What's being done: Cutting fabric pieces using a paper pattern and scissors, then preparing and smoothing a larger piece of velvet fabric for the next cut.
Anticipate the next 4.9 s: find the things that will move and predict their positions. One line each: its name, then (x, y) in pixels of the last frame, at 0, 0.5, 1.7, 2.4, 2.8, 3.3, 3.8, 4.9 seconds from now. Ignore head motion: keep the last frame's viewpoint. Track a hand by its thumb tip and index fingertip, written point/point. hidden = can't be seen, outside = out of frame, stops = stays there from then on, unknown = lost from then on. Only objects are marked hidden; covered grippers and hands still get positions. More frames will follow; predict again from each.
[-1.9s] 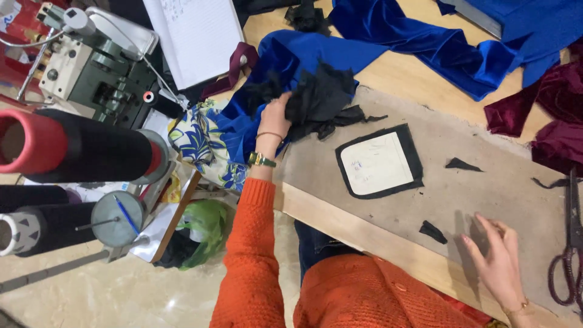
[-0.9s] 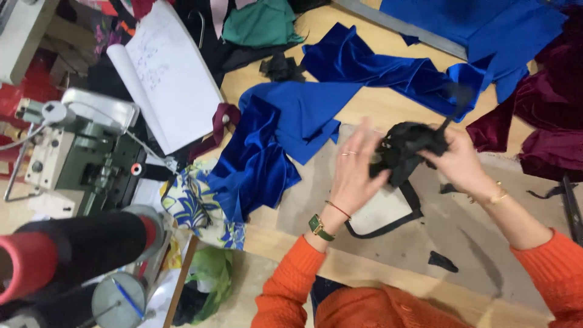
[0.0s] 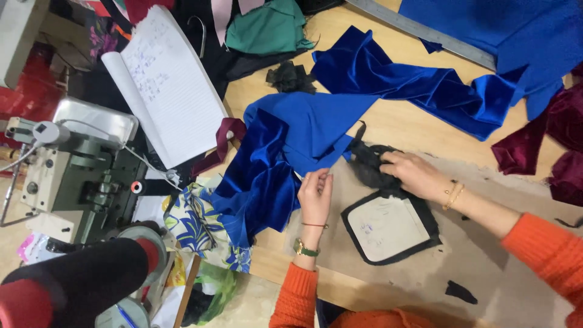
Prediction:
bundle of black fabric scraps: (373, 166) (300, 2) (279, 28) stops
small black triangular scrap: (477, 221) (477, 221) (477, 221) (476, 223) (456, 261) (514, 299) outside hidden
small black oblong scrap: (461, 292) (461, 292) (461, 292) (461, 292) (461, 292) (496, 305) outside hidden
thin black fabric strip: (569, 222) (569, 222) (569, 222) (569, 222) (575, 221) (503, 292) outside hidden
left hand: (330, 178)/(328, 172) (329, 176)/(326, 168) (460, 308)/(454, 287) (468, 229)/(467, 221) (446, 269)/(443, 262) (491, 285)/(497, 281) (507, 295)/(511, 286) (500, 321)/(491, 297)
right hand: (405, 182)/(384, 171) (288, 12)/outside outside outside outside (533, 303)/(533, 303) outside (506, 287)/(508, 284)

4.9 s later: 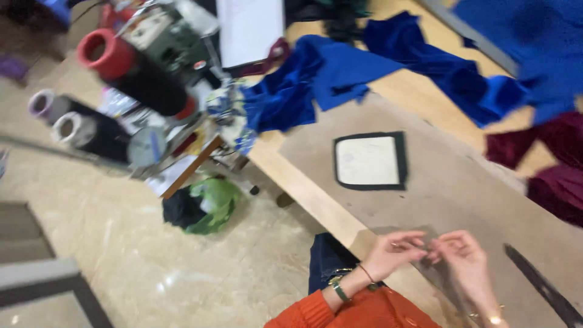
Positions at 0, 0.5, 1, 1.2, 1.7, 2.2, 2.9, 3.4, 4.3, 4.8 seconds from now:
blue pen: (155, 146) (155, 146) (154, 137) (176, 138) (274, 140) (277, 139) (277, 141) (222, 127) (144, 142) (147, 135)
left hand: (419, 253)/(421, 235) (209, 158)/(210, 152) (147, 150)/(151, 151) (186, 147)/(193, 152) (262, 151)/(263, 156) (265, 151)/(266, 156) (272, 154)/(273, 159) (230, 144)/(246, 137) (151, 153)/(147, 154) (280, 151)/(285, 147)
right hand: (441, 242)/(444, 241) (372, 219)/(366, 212) (356, 208)/(353, 208) (335, 185)/(334, 191) (305, 118)/(304, 122) (311, 122)/(310, 127) (304, 122)/(304, 126) (308, 140)/(313, 127) (372, 181)/(377, 172) (465, 252)/(487, 240)

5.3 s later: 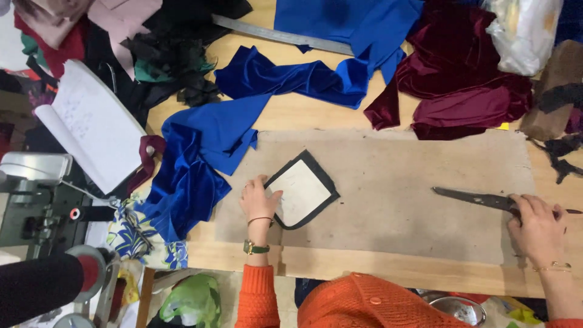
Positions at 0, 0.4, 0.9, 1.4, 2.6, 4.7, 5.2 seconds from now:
large tailor's scissors: (506, 203) (488, 181) (458, 123) (453, 120) (465, 131) stops
white paper pattern: (299, 192) (299, 192) (309, 128) (321, 109) (379, 77) (383, 71) (383, 71)
black pocket-shaped fabric piece: (321, 173) (322, 174) (309, 153) (348, 124) (306, 75) (311, 27) (311, 27)
left hand: (280, 194)/(266, 179) (281, 191)/(268, 183) (299, 114)/(296, 106) (299, 104)/(291, 97) (281, 57)/(279, 48) (351, 144)/(339, 121) (365, 135)/(393, 144)
right hand: (518, 220)/(515, 197) (495, 192)/(498, 175) (461, 134)/(461, 116) (453, 126)/(459, 112) (412, 82)/(411, 84) unknown

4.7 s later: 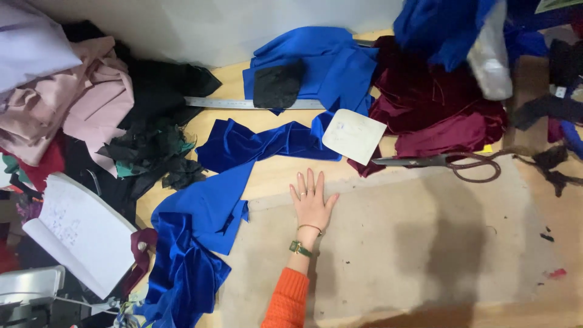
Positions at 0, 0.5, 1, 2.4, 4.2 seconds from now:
large blue velvet fabric: hidden (400, 147) (398, 146) (386, 219) (385, 209)
left hand: (338, 195)/(321, 173) (350, 187)/(380, 190) (354, 206)/(388, 196) outside (259, 132)/(233, 124)

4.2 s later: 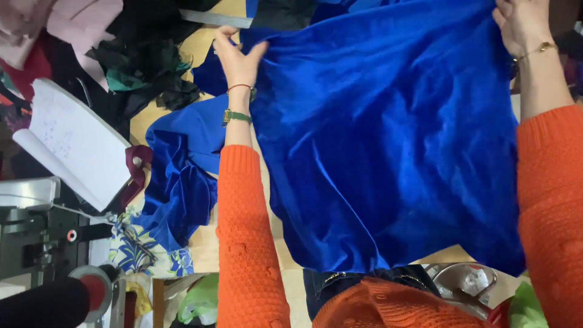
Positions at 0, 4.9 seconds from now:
large blue velvet fabric: (387, 141) (362, 129)
left hand: (264, 48)/(236, 34) (284, 236)/(275, 224)

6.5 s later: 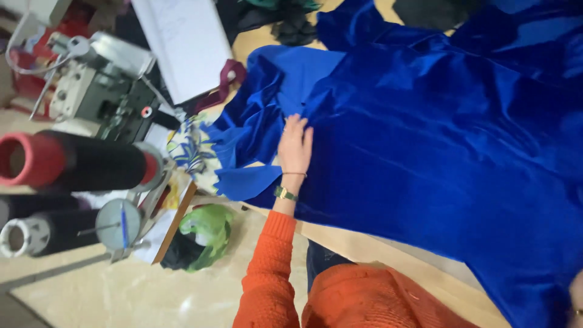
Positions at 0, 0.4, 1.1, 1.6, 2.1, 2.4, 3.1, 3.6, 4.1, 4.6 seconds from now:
large blue velvet fabric: (437, 150) (433, 150) (472, 215) stops
blue velvet panel with chalk-marked back: (251, 118) (253, 115) (352, 89) (488, 86) (557, 114) (469, 148) (440, 165) (444, 161) (438, 170) (436, 176)
left hand: (308, 130)/(305, 120) (247, 138)/(243, 139) (367, 58)/(366, 52) outside (435, 44)/(452, 33) (359, 129)/(370, 122) (309, 144)/(312, 140) (307, 132)/(303, 123) (307, 155)/(301, 146) (314, 147)/(310, 139)

